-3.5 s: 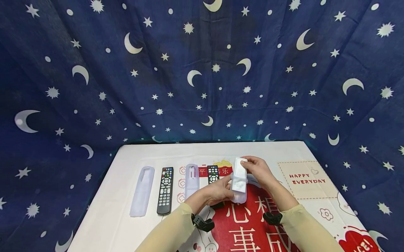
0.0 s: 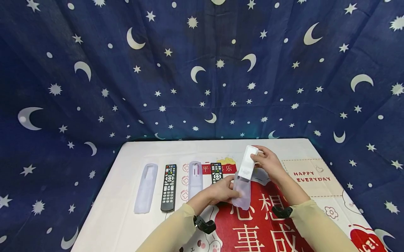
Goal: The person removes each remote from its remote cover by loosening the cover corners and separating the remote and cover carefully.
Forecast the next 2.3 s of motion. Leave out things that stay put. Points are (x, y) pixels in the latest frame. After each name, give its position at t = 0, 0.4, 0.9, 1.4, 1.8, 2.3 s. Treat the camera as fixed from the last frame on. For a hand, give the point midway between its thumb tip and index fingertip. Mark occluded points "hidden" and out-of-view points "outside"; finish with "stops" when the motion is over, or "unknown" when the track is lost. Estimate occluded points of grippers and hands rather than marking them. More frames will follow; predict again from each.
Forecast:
blue and white remote: (247, 163) (261, 161) (263, 170) (263, 176) (263, 181) (263, 184)
short translucent remote cover: (241, 191) (241, 184) (242, 180) (245, 182) stops
left hand: (244, 190) (241, 182) (241, 178) (244, 180) (247, 184) (244, 181)
right hand: (255, 151) (267, 155) (268, 170) (268, 180) (268, 184) (272, 194)

